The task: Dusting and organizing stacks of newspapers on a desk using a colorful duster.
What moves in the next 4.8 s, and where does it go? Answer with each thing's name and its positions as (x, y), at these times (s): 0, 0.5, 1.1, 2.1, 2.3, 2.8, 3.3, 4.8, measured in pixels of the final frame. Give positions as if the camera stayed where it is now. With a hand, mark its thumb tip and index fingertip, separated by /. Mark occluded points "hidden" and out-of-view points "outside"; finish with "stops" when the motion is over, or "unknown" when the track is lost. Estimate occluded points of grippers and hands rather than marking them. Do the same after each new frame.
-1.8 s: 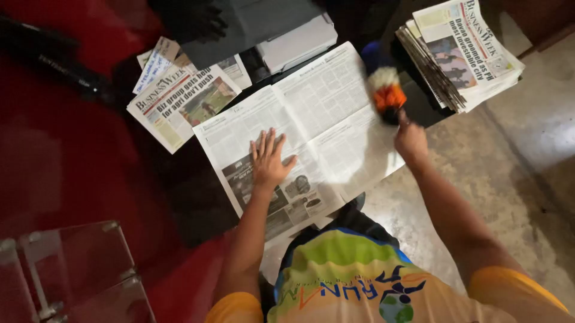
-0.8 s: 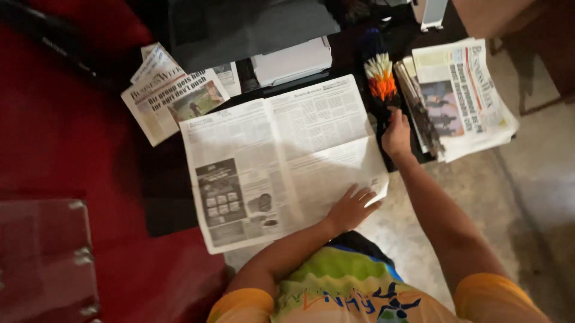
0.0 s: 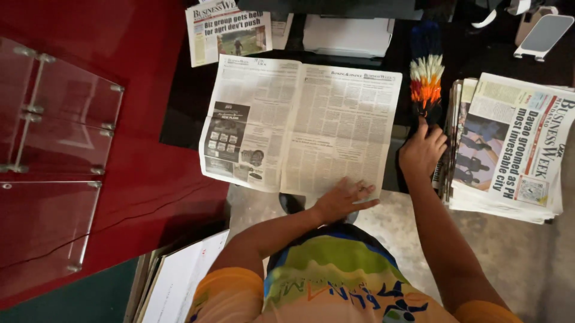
open black-and-white newspaper: (294, 130) (294, 130) (294, 130) (276, 116) (279, 113) (268, 114) (275, 118) (273, 115)
left hand: (356, 206)/(378, 201) (357, 206)/(372, 199) (353, 206)/(363, 194) (340, 202)/(345, 190) (338, 198)/(350, 191) (333, 191)/(341, 179) (341, 193)/(345, 178) (332, 168)/(332, 163)
right hand: (415, 136)/(423, 117) (414, 137)/(424, 118) (407, 139)/(422, 118) (365, 173)/(360, 168) (366, 171)/(362, 172) (364, 175)/(348, 174) (367, 177)/(349, 173) (363, 179)/(354, 174)

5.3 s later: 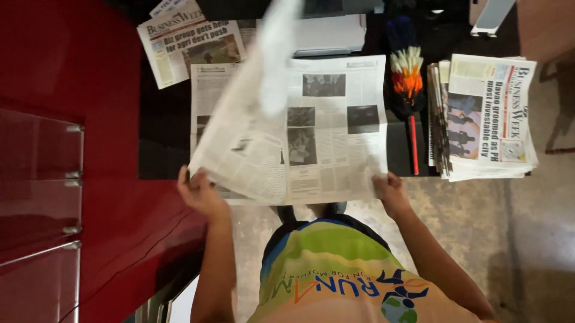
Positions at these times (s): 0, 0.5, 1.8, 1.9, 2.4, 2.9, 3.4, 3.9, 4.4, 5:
multicolored duster with red handle: (407, 83) (407, 83) (330, 112) (336, 115) (330, 120) (330, 122) (320, 105) (226, 114) (268, 134) (230, 122)
open black-and-white newspaper: (287, 130) (284, 134) (292, 140) (292, 140) (290, 137) (285, 131) (290, 144) stops
left hand: (203, 172)/(187, 168) (199, 196)/(194, 191) (296, 172)/(285, 144) (296, 174)/(286, 146) (298, 166)/(289, 138) (295, 159)/(285, 131) (314, 166)/(314, 160) (263, 158)/(272, 160) (262, 180)/(263, 172) (236, 166)/(236, 156)
right hand: (374, 178)/(370, 173) (379, 175)/(392, 159) (347, 166)/(343, 170) (349, 166)/(344, 171) (345, 169)/(339, 166) (345, 171)/(339, 166) (318, 165)/(317, 154) (287, 167)/(277, 156) (331, 124)/(333, 102) (331, 126)/(334, 104)

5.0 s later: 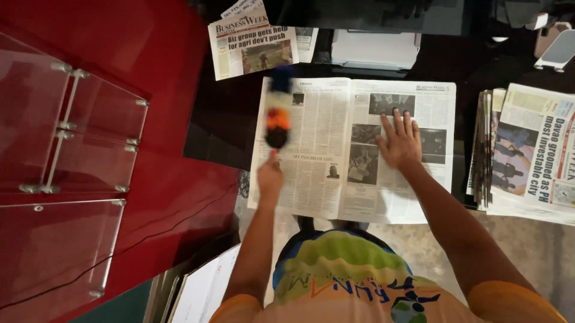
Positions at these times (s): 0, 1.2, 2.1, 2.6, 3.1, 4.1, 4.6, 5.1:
multicolored duster with red handle: (278, 118) (250, 175) (232, 184) (243, 149) (274, 119) (298, 124) (319, 151) (317, 152)
left hand: (276, 161)/(277, 152) (301, 233)/(305, 224) (255, 223)/(252, 213) (250, 189)/(250, 184) (269, 160)/(270, 151) (281, 159)/(280, 155) (270, 181)/(270, 183) (299, 196)/(300, 188)
right hand: (378, 136)/(384, 114) (374, 125)/(381, 104) (374, 127)/(380, 104) (375, 134)/(381, 110) stops

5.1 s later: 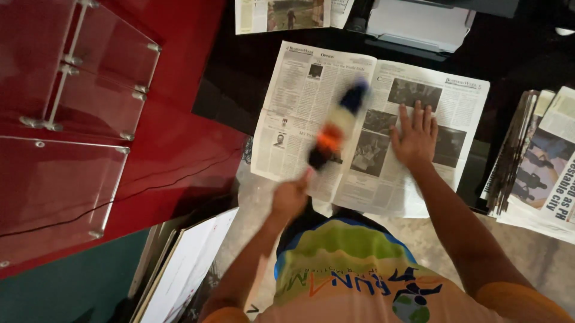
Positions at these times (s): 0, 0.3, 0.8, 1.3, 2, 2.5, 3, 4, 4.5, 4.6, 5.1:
multicolored duster with red handle: (330, 138) (256, 129) (281, 168) (270, 132) (253, 81) (287, 77) (361, 120) (452, 168) (448, 208) (464, 214) (457, 212)
left hand: (305, 182)/(307, 173) (264, 169)/(265, 167) (281, 206)/(281, 200) (268, 173)/(267, 181) (255, 124)/(252, 120) (278, 128)/(280, 114) (330, 137)/(338, 126) (344, 134)/(345, 108) stops
right hand: (393, 126)/(403, 104) (392, 127)/(403, 103) (388, 122)/(398, 99) (388, 122)/(398, 99) (392, 128)/(403, 105) (381, 129)/(394, 106) (357, 162)/(363, 152) (435, 207)/(434, 205) (426, 244)/(430, 237) (435, 245)/(432, 241) (428, 245)/(434, 237)

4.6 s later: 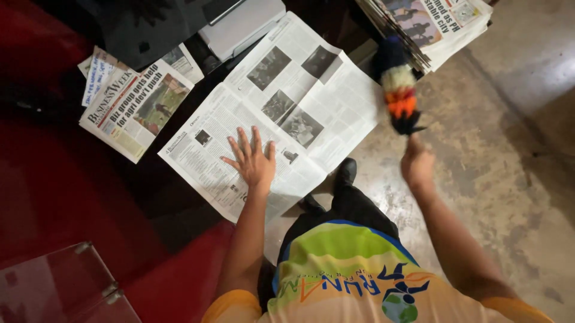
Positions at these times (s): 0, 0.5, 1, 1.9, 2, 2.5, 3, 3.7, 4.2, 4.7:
multicolored duster with red handle: (402, 103) (396, 108) (389, 79) (310, 81) (314, 67) (352, 54) (382, 82) (318, 154) (333, 167) (340, 155)
left hand: (273, 144)/(254, 128) (273, 144)/(254, 128) (274, 148)/(256, 129) (270, 151)/(249, 134) (270, 153)/(248, 134) (271, 154)/(250, 135) (272, 152)/(248, 133) (273, 153)/(250, 137) (270, 144)/(243, 130) (268, 144)/(241, 131)
right hand: (411, 141)/(407, 141) (407, 147)/(404, 138) (401, 119)/(399, 118) (338, 111)/(335, 107) (338, 100)/(338, 102) (370, 92)/(367, 89) (399, 121)/(397, 121) (364, 170)/(358, 162) (370, 195)/(361, 184) (371, 177)/(367, 171)

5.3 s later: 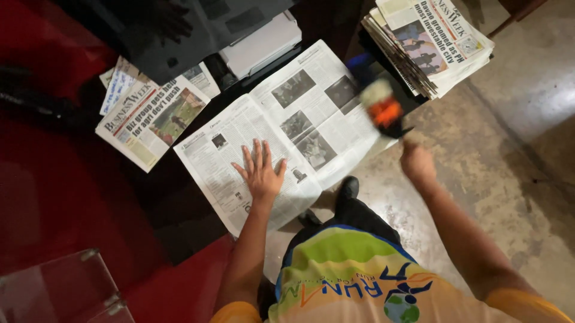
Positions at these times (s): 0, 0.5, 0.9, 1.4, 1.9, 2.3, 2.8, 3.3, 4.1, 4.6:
multicolored duster with red handle: (385, 111) (369, 83) (339, 87) (371, 39) (361, 32) stops
open black-and-white newspaper: (288, 143) (288, 143) (288, 143) (288, 143) (296, 136) (301, 132) (296, 136) (299, 142) (306, 141) (307, 133)
left hand: (284, 162)/(264, 142) (284, 164)/(266, 144) (282, 164)/(264, 144) (333, 162)/(332, 157) (397, 158)/(412, 141) (399, 153)/(410, 131) (384, 160)/(374, 156) (326, 198)/(321, 198) (385, 159)/(393, 141) (386, 158)/(387, 145)
right hand: (398, 149)/(396, 144) (384, 117)/(382, 120) (364, 118)/(365, 119) (392, 73)/(390, 66) (366, 97)/(371, 79) (368, 82)/(362, 71) (369, 87)/(354, 80) (362, 92)/(357, 86) (363, 87)/(355, 80) (364, 79)/(356, 77)

